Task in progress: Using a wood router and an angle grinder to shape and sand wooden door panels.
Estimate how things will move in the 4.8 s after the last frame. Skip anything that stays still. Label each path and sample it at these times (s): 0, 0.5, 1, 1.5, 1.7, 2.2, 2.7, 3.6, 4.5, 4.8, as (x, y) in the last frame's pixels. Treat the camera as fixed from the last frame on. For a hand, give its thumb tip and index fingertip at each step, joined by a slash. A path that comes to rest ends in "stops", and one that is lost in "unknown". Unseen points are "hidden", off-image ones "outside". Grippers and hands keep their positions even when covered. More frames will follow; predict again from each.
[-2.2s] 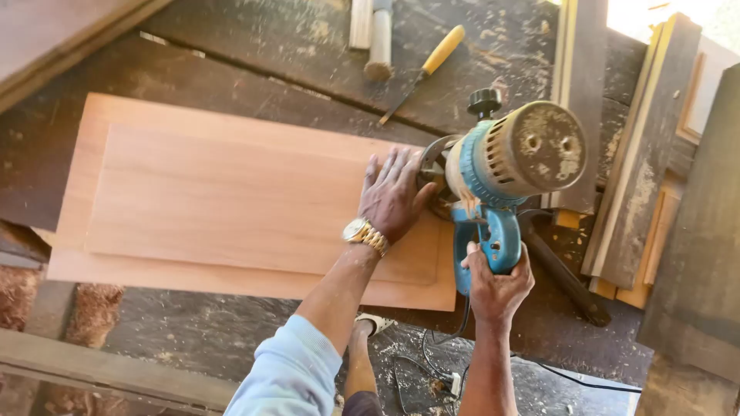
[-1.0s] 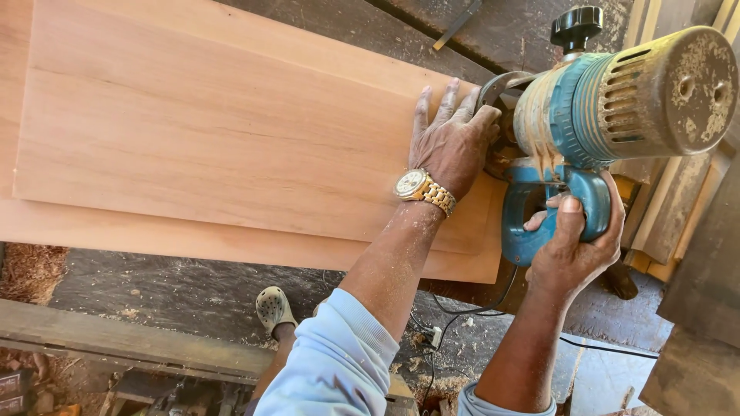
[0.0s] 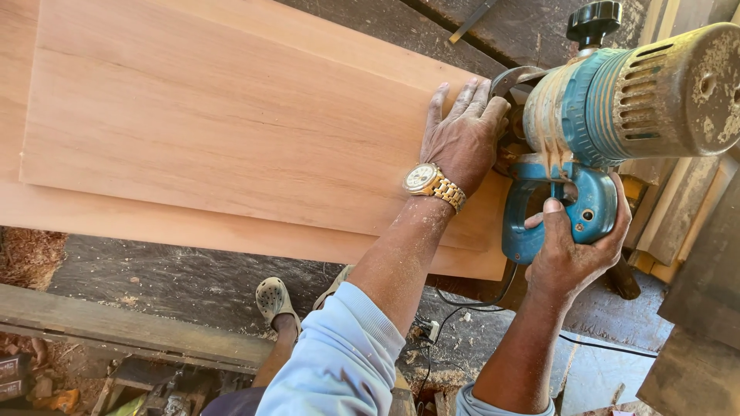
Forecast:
blue electric wood router: (590, 113) (583, 116) (582, 122) (577, 148) (576, 161) (568, 207) (559, 240) (544, 254) (545, 206) (545, 182)
left hand: (500, 117)/(502, 102) (496, 117)/(497, 104) (496, 123)/(498, 108) (494, 143)/(495, 133) (489, 153)/(495, 143) (482, 190)/(489, 180) (475, 222)/(484, 210) (468, 233)/(469, 225) (463, 199)/(475, 186) (458, 198)/(469, 163)
right hand: (553, 201)/(610, 177) (542, 205)/(603, 180) (529, 216)/(552, 200) (527, 236)/(550, 223) (526, 249)/(549, 234) (516, 288)/(531, 273) (504, 316)/(521, 301) (493, 327)/(511, 311) (504, 287)/(522, 270) (507, 265)/(523, 248)

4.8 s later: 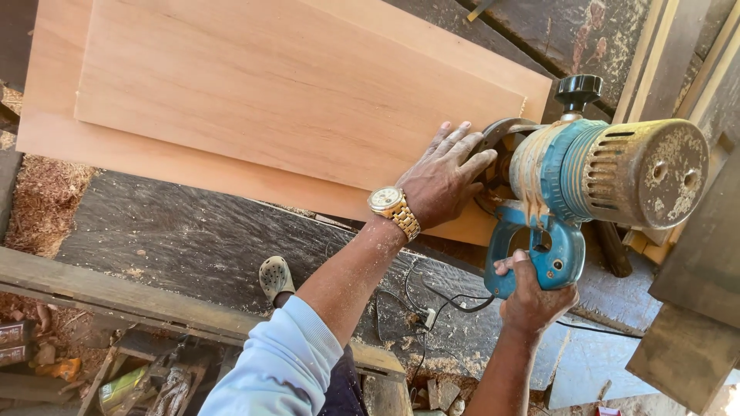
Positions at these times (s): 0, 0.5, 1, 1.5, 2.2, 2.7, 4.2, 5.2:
blue electric wood router: (564, 173) (576, 137) (583, 105) (577, 91) (627, 119) outside (574, 226) (569, 212)
light wooden raised door panel: (289, 92) (289, 92) (289, 92) (289, 92) (305, 103) (288, 79) (327, 127) (327, 127)
left hand: (479, 186)/(493, 152) (466, 175)/(481, 155) (464, 179)/(472, 163) (458, 186)/(466, 168) (267, 174)/(268, 187) (187, 98)/(205, 118) (480, 69)/(456, 69) (505, 172)/(515, 174)
right hand: (522, 252)/(539, 236) (535, 218)/(555, 201) (545, 189)/(565, 170) (544, 177)/(563, 160) (593, 216)/(611, 197) (685, 279)/(703, 267) (493, 272)/(512, 279) (488, 243)/(507, 249)

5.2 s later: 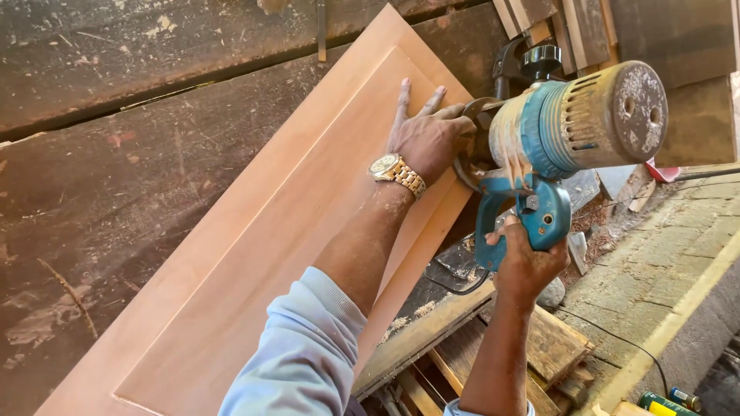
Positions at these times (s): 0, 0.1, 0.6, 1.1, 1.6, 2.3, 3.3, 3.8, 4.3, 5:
blue electric wood router: (546, 133) (541, 133) (541, 128) (539, 125) (542, 126) (525, 163) (477, 270) (411, 318) (366, 377) outside
left hand: (463, 145)/(470, 135) (461, 143)/(469, 134) (452, 139)/(469, 128) (460, 135)/(469, 125) (470, 138)/(470, 125) (452, 164)/(451, 150) (408, 254)/(408, 239) (350, 300)/(347, 286) (306, 363)/(303, 353) outside
right hand: (512, 216)/(529, 205) (509, 217)/(528, 204) (508, 213)/(528, 199) (507, 211)/(519, 200) (505, 213)/(519, 207) (483, 251)/(502, 241) (427, 356)/(443, 346) (371, 401)/(390, 383) outside outside

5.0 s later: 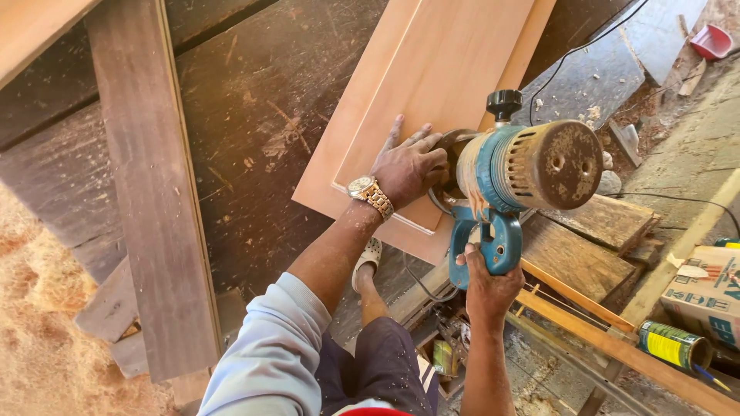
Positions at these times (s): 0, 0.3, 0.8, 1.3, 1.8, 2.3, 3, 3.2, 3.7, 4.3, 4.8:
blue electric wood router: (499, 173) (515, 191) (533, 215) (530, 225) (528, 231) (526, 230) (536, 212) (538, 198) (557, 163) (581, 108) (646, 61)
left hand: (443, 174)/(439, 170) (451, 184)/(449, 176) (463, 198)/(470, 185) (456, 208)/(468, 193) (456, 212)/(468, 196) (455, 212)/(465, 197) (461, 195)/(470, 181) (468, 186)/(470, 175) (490, 155)/(489, 148) (516, 107)/(513, 106) (586, 60)/(580, 62)
right hand: (469, 246)/(478, 240) (470, 262)/(480, 254) (477, 279)/(492, 272) (469, 289)/(490, 282) (468, 295)/(487, 288) (468, 293)/(481, 288) (479, 276)/(510, 263) (486, 264)/(512, 250) (512, 232)/(534, 219) (548, 180)/(564, 168) (613, 135)/(629, 123)

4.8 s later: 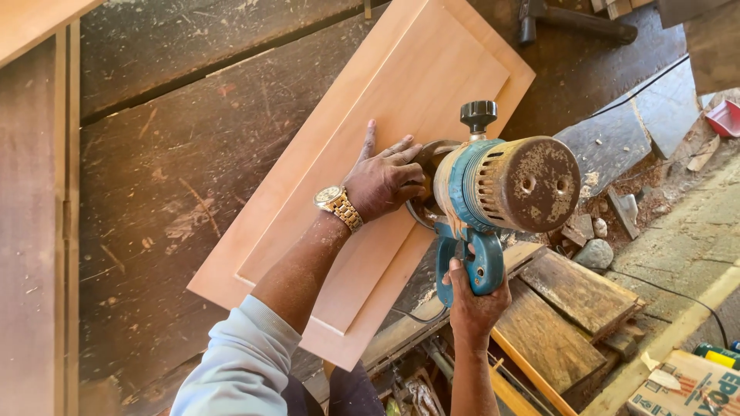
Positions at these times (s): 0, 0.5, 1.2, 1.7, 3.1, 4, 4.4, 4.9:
blue electric wood router: (474, 188) (521, 125) (560, 59) (571, 34) outside outside outside outside
left hand: (419, 191)/(417, 191) (463, 134)/(461, 130) (500, 76)/(498, 72) (511, 52)/(508, 52) outside outside outside outside
right hand: (458, 261)/(473, 247) (505, 198)/(518, 183) (547, 131)/(559, 116) (560, 106)/(574, 92) outside outside outside outside

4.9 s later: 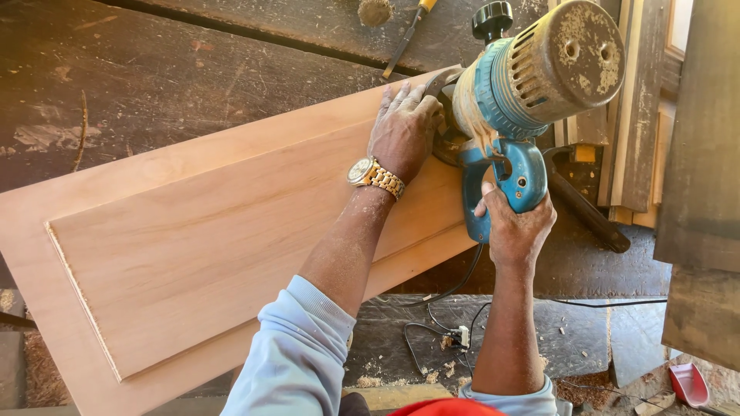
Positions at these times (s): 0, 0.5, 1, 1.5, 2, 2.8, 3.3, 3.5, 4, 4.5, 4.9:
blue electric wood router: (509, 95) (510, 116) (516, 151) (513, 168) (510, 179) (499, 162) (484, 127) (485, 109) (464, 68) (453, 57) (558, 59)
left hand: (440, 116)/(436, 109) (441, 133)/(438, 122) (445, 163)/(444, 152) (439, 176)/(441, 168) (441, 185)/(439, 180) (430, 178)/(432, 167) (417, 160)/(414, 132) (402, 164)/(406, 141) (398, 168)/(403, 152) (399, 180)/(405, 163) (318, 366)/(328, 358)
right hand: (489, 185)/(500, 172) (490, 204)/(502, 191) (494, 236)/(507, 226) (491, 253)/(501, 246) (486, 261)/(499, 249) (487, 248)/(504, 229) (478, 216)/(491, 194) (479, 203)/(491, 181) (466, 165)/(476, 142) (459, 152)/(469, 129) (547, 167)/(568, 146)

